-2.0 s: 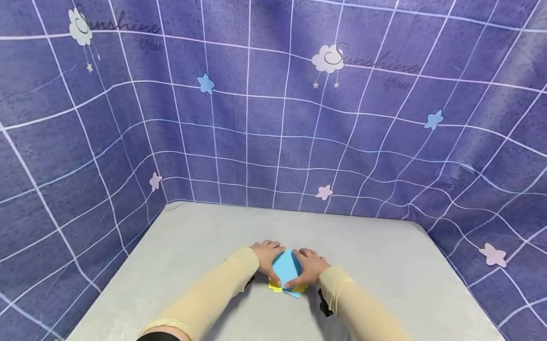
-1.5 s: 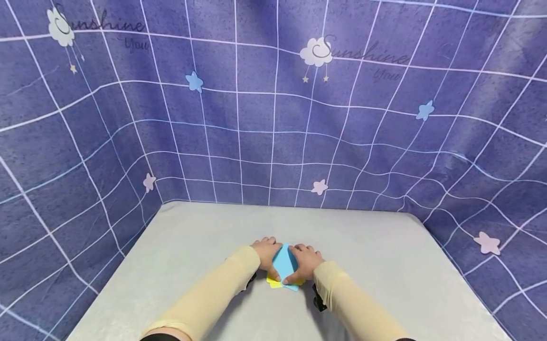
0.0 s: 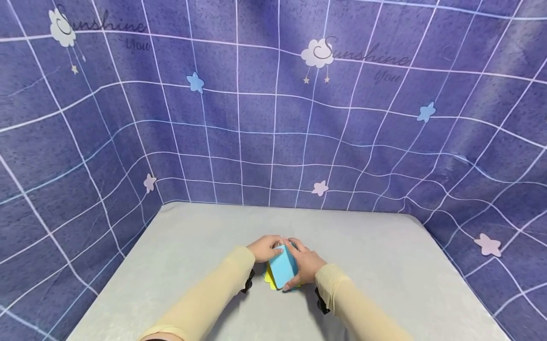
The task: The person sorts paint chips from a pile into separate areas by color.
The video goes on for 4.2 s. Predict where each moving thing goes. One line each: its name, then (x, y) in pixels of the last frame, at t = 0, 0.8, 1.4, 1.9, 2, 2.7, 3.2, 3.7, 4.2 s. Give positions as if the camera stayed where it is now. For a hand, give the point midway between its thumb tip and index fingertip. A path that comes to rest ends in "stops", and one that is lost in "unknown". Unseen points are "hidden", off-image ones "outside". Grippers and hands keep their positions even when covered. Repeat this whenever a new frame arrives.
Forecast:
blue paint chip: (284, 266) (288, 257) (314, 259) (344, 272) (347, 275) (354, 289) stops
left hand: (277, 250) (279, 251) (304, 255) (330, 268) (333, 271) (339, 284) (301, 264) (275, 269) (276, 269)
right hand: (278, 262) (289, 258) (319, 260) (345, 272) (348, 275) (353, 290) (325, 270) (289, 266) (280, 273)

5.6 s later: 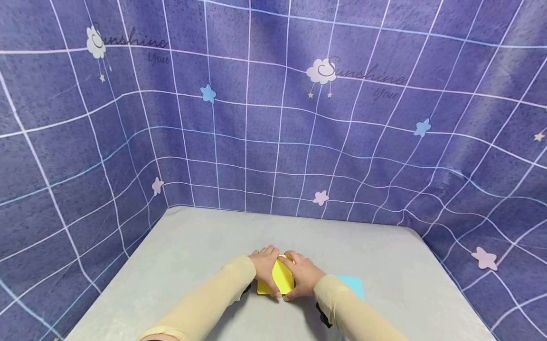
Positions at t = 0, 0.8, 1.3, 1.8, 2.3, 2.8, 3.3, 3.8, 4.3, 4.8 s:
yellow paint chip: (280, 277) (261, 260) (218, 274) (197, 288) (197, 287) (222, 276) stops
blue paint chip: hidden (277, 277) (277, 277) (277, 277) (277, 277) (277, 277) (277, 277) (290, 274) stops
left hand: (274, 278) (245, 263) (211, 269) (198, 281) (199, 286) (213, 275) (261, 268) (272, 275) stops
right hand: (276, 277) (259, 261) (227, 268) (215, 278) (215, 284) (228, 277) (275, 271) (280, 276) (280, 277) (275, 276)

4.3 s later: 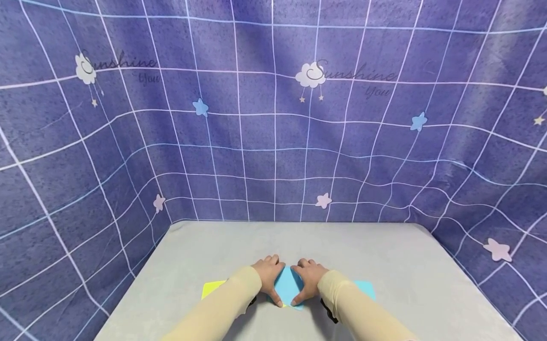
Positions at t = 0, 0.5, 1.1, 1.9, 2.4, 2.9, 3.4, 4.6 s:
blue paint chip: (288, 285) (287, 283) (282, 281) (290, 275) (312, 276) (353, 284) (382, 297) (372, 304)
left hand: (278, 285) (276, 285) (273, 283) (280, 278) (295, 275) (319, 279) (338, 289) (280, 285)
right hand: (286, 285) (281, 284) (277, 284) (282, 275) (304, 274) (333, 282) (353, 291) (285, 281)

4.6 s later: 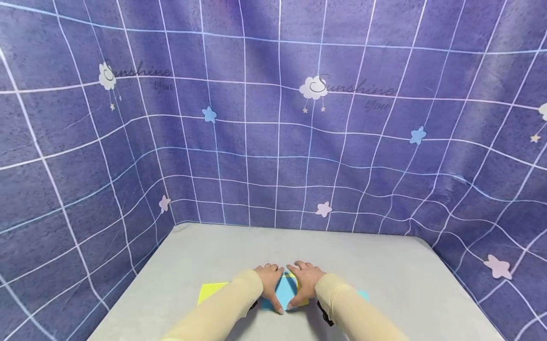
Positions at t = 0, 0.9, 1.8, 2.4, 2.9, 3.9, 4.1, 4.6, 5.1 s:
blue paint chip: (284, 293) (281, 281) (283, 270) (310, 274) (341, 283) (352, 291) stops
yellow paint chip: (299, 291) (299, 291) (299, 291) (299, 291) (299, 291) (299, 291) (299, 291) (299, 291) (277, 294)
left hand: (278, 289) (280, 290) (271, 282) (299, 284) (315, 290) (324, 291) (312, 276) (279, 271) (281, 290)
right hand: (282, 286) (281, 289) (287, 281) (317, 285) (335, 292) (348, 308) (337, 301) (302, 293) (284, 294)

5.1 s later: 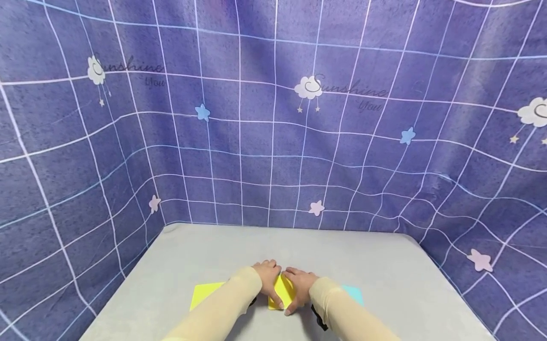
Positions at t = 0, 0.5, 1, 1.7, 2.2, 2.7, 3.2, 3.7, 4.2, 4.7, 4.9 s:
yellow paint chip: (283, 292) (285, 289) (286, 290) (287, 287) (290, 288) (292, 288) (289, 286) (291, 282) (291, 280) (285, 281) (279, 280)
left hand: (275, 288) (277, 292) (277, 291) (278, 289) (279, 292) (278, 293) (278, 286) (281, 277) (279, 285) (271, 281) (266, 280)
right hand: (278, 292) (278, 293) (277, 294) (279, 291) (280, 291) (281, 291) (280, 288) (284, 285) (285, 282) (282, 282) (277, 282)

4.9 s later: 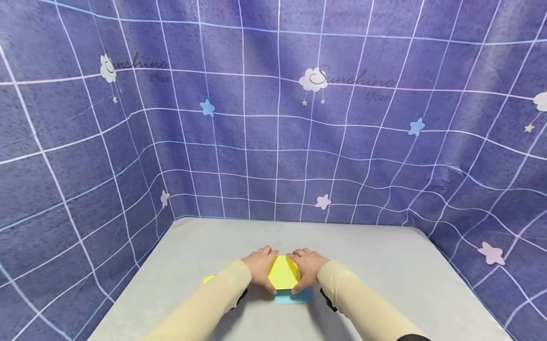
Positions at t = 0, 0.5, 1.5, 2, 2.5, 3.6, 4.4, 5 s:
yellow paint chip: (284, 273) (256, 276) (205, 291) (211, 286) stops
blue paint chip: (293, 296) (293, 296) (293, 296) (293, 296) (293, 296) (292, 284) (285, 282) (292, 278)
left hand: (272, 273) (249, 275) (205, 297) (235, 279) (271, 278) (287, 282) (287, 274) (290, 278)
right hand: (284, 275) (261, 277) (219, 295) (255, 284) (284, 284) (290, 284) (288, 280) (293, 277)

